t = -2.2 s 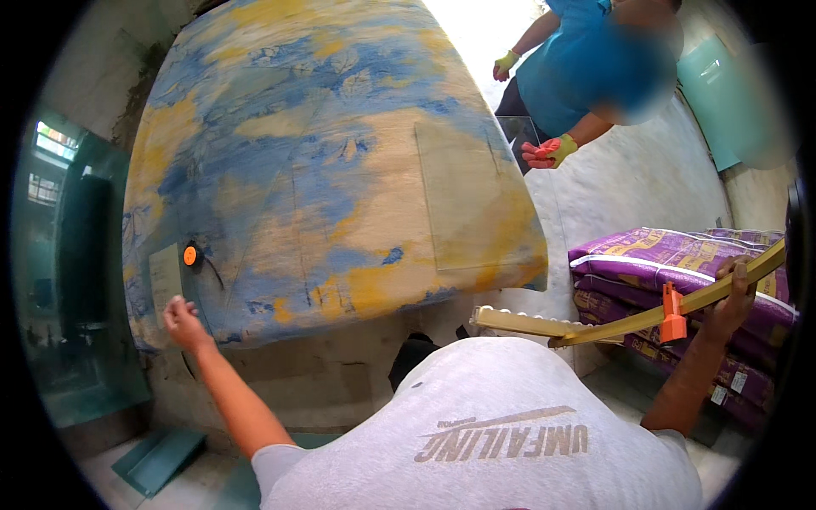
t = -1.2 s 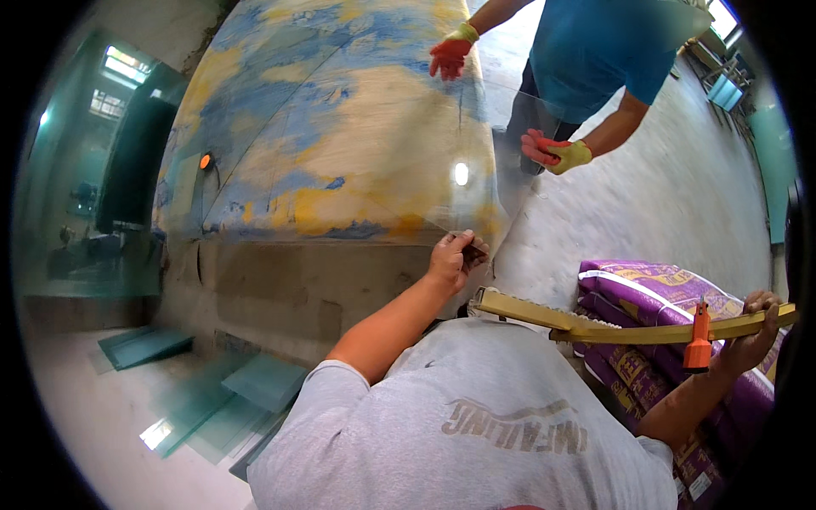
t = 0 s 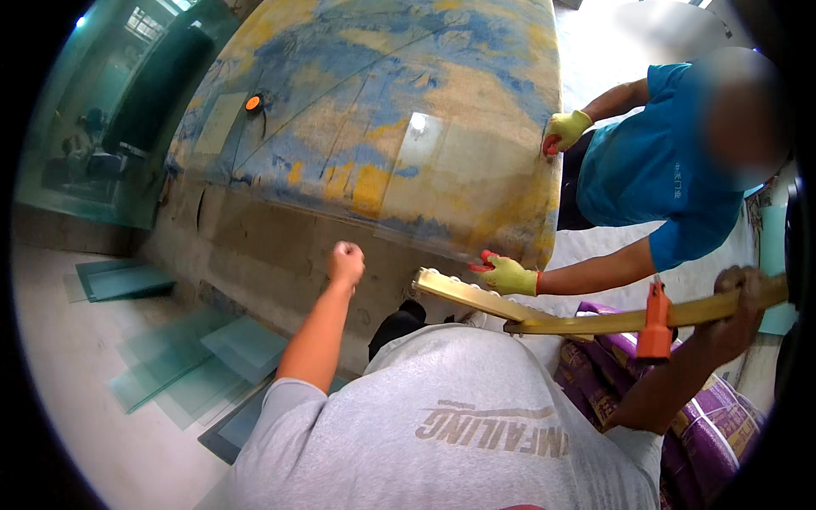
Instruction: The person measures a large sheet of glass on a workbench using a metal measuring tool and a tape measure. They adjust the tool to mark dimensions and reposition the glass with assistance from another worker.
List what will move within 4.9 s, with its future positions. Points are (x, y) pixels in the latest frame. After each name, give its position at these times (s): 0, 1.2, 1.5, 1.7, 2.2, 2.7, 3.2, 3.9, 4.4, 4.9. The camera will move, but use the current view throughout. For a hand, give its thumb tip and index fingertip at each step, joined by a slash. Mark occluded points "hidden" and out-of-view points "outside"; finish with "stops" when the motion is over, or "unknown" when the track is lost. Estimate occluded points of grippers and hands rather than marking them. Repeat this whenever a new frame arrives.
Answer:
gold T-square glass cutter with orange head: (634, 321) (511, 191) (509, 189) (510, 187) (513, 191) (512, 191) (508, 189) (510, 183) (504, 176) (448, 151)
left hand: (365, 253)/(363, 253) (465, 294)/(468, 294) (466, 295)/(469, 294) (464, 296)/(468, 293) (467, 295)/(468, 293) (464, 299)/(466, 296) (463, 295)/(464, 291) (468, 289)/(468, 290) (462, 287)/(463, 285) (412, 259)/(412, 262)
right hand: (736, 284)/(745, 271) (531, 83)/(539, 93) (522, 79)/(535, 89) (523, 79)/(535, 89) (532, 87)/(542, 102) (526, 89)/(537, 101) (534, 81)/(540, 88) (532, 74)/(537, 81) (516, 76)/(529, 84) (459, 75)/(477, 90)

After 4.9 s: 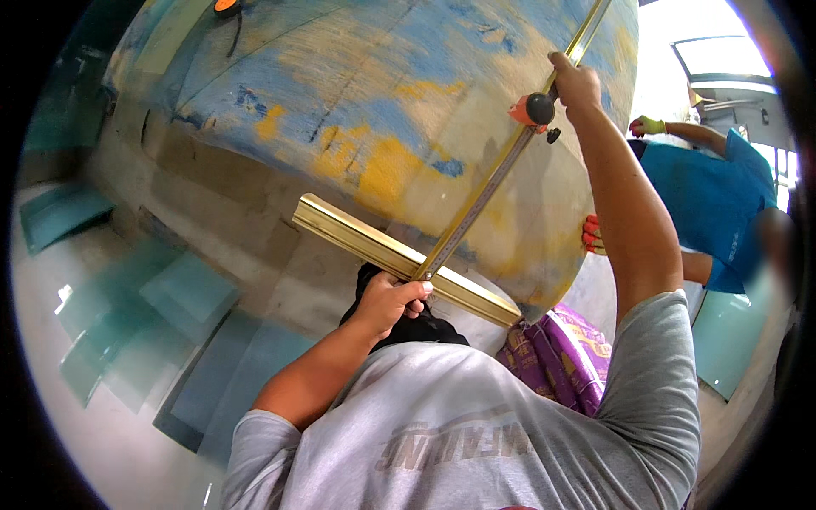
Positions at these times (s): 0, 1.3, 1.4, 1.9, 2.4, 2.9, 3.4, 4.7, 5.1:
gold T-square glass cutter with orange head: (510, 156) (493, 136) (497, 140) (556, 202) (586, 237) (616, 259) (513, 307) (406, 294) (397, 293)
long clear glass pane: (189, 36) (189, 36) (189, 36) (189, 36) (189, 36) (189, 36) (189, 36) outside (182, 43)
left hand: (427, 285)/(424, 284) (421, 267)/(416, 275) (426, 269)/(420, 277) (496, 314)/(490, 320) (543, 331)/(537, 333) (526, 327)/(523, 321) (406, 304)/(407, 285) (190, 68)/(202, 68) (134, 145)/(144, 140)
right hand: (552, 56)/(559, 80) (526, 62)/(532, 82) (530, 64)/(535, 85) (587, 120)/(588, 132) (608, 162)/(608, 170) (692, 190)/(681, 181) (760, 316)/(772, 271) (739, 377)/(749, 343) (735, 359)/(747, 324)

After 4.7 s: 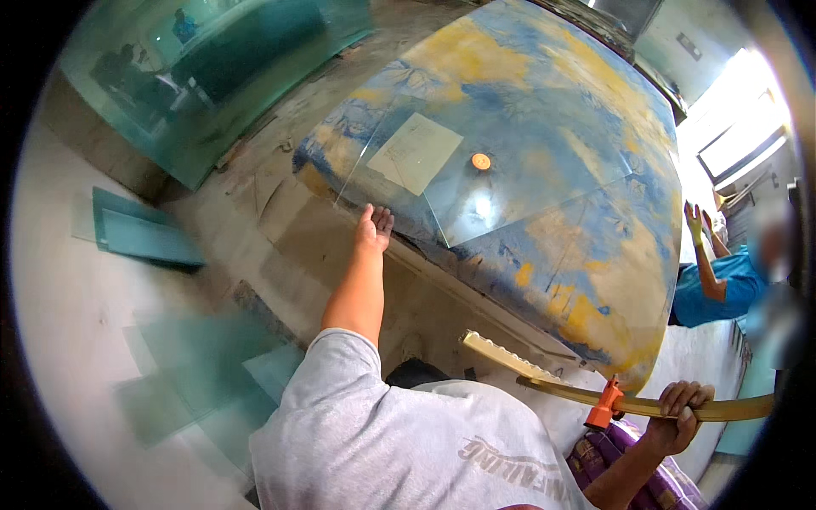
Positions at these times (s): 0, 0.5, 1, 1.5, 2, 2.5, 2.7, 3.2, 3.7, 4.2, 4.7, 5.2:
gold T-square glass cutter with orange head: (587, 397) (584, 396) (593, 398) (605, 402) (557, 404) (559, 400) (562, 397) (591, 362) (563, 354) (573, 341) (584, 335) (571, 328)
long clear glass pane: (427, 159) (382, 191) (337, 259) (502, 224) (526, 240) (549, 244) stops
left hand: (366, 203)/(377, 206) (302, 252)/(312, 251) (187, 308)/(203, 315) (399, 204)/(411, 218) (472, 228)/(480, 235) (514, 273)/(517, 282) (524, 277)/(523, 286) (579, 342)/(583, 355) (564, 343)/(568, 355) (568, 326)/(565, 346) (586, 320)/(576, 348) (591, 304)/(568, 333)
right hand: (685, 405)/(693, 396) (681, 400)/(690, 391) (673, 394)/(679, 383) (661, 418)/(667, 411) (601, 443)/(609, 443) (600, 427)/(610, 425) (607, 418)/(616, 414) (661, 354)/(661, 338) (585, 360)/(562, 367) (568, 358)/(579, 355) (598, 338)/(611, 329) (601, 325)/(607, 314)

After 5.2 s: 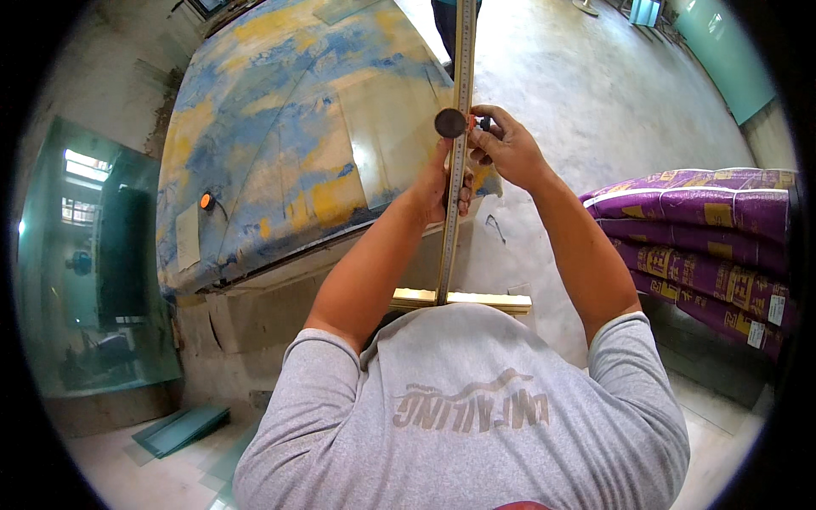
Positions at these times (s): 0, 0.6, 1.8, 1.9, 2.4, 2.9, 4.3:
gold T-square glass cutter with orange head: (456, 172) (455, 187) (451, 194) (451, 193) (450, 194) (450, 191) (423, 165)
left hand: (442, 131)/(466, 179) (447, 147)/(466, 192) (444, 153)/(461, 185) (444, 153)/(461, 185) (443, 154)/(461, 185) (442, 152)/(459, 184) (363, 166)/(374, 169)
right hand: (473, 130)/(471, 116) (476, 151)/(473, 137) (473, 156)/(468, 141) (473, 156)/(469, 141) (467, 151)/(468, 159) (475, 134)/(472, 158) (407, 133)/(411, 131)

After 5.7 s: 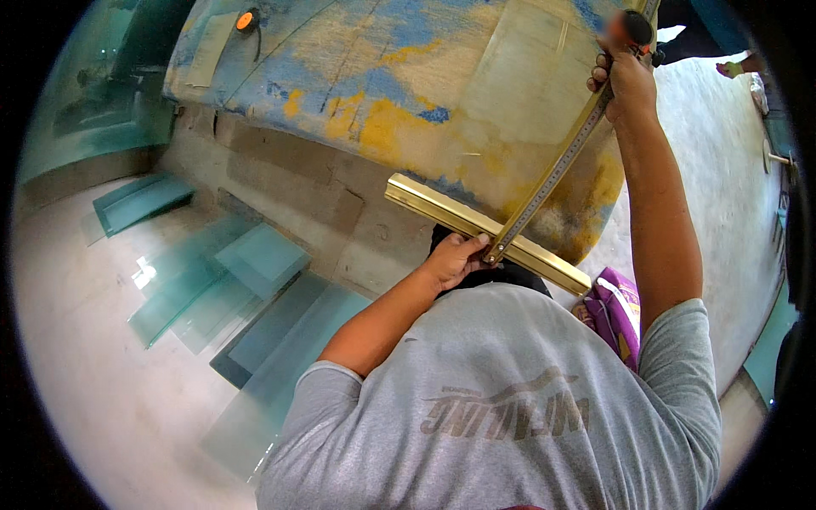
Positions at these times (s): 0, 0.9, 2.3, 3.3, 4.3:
gold T-square glass cutter with orange head: (575, 143) (551, 112) (524, 101) (553, 98) (537, 157)
left hand: (486, 237)/(494, 236) (474, 224)/(477, 225) (467, 227)/(473, 225) (495, 229)/(498, 229) (461, 292)/(467, 285)
right hand: (605, 38)/(599, 43) (568, 25)/(573, 38) (541, 20)/(549, 36) (566, 30)/(568, 39) (553, 87)/(551, 89)

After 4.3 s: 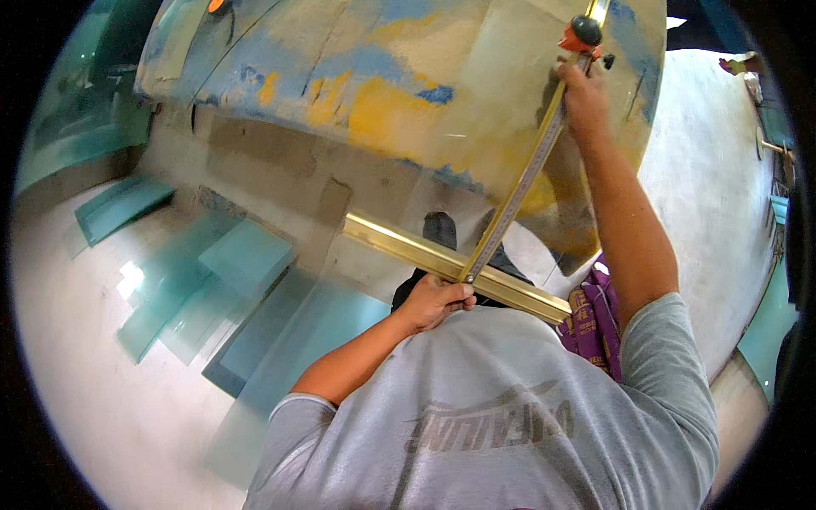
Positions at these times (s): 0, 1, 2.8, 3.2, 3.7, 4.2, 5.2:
gold T-square glass cutter with orange head: (546, 140) (548, 143) (533, 136) (510, 103) (503, 93) (492, 90) (608, 187)
left hand: (466, 289)/(471, 280) (471, 289)/(474, 291) (461, 280)/(464, 268) (439, 262)/(443, 258) (430, 253)/(433, 251) (421, 249)/(423, 246) (558, 294)/(556, 294)
right hand: (560, 66)/(557, 69) (569, 61)/(573, 71) (555, 43)/(557, 46) (527, 30)/(541, 53) (520, 23)/(536, 45) (507, 20)/(524, 40) (622, 96)/(624, 108)

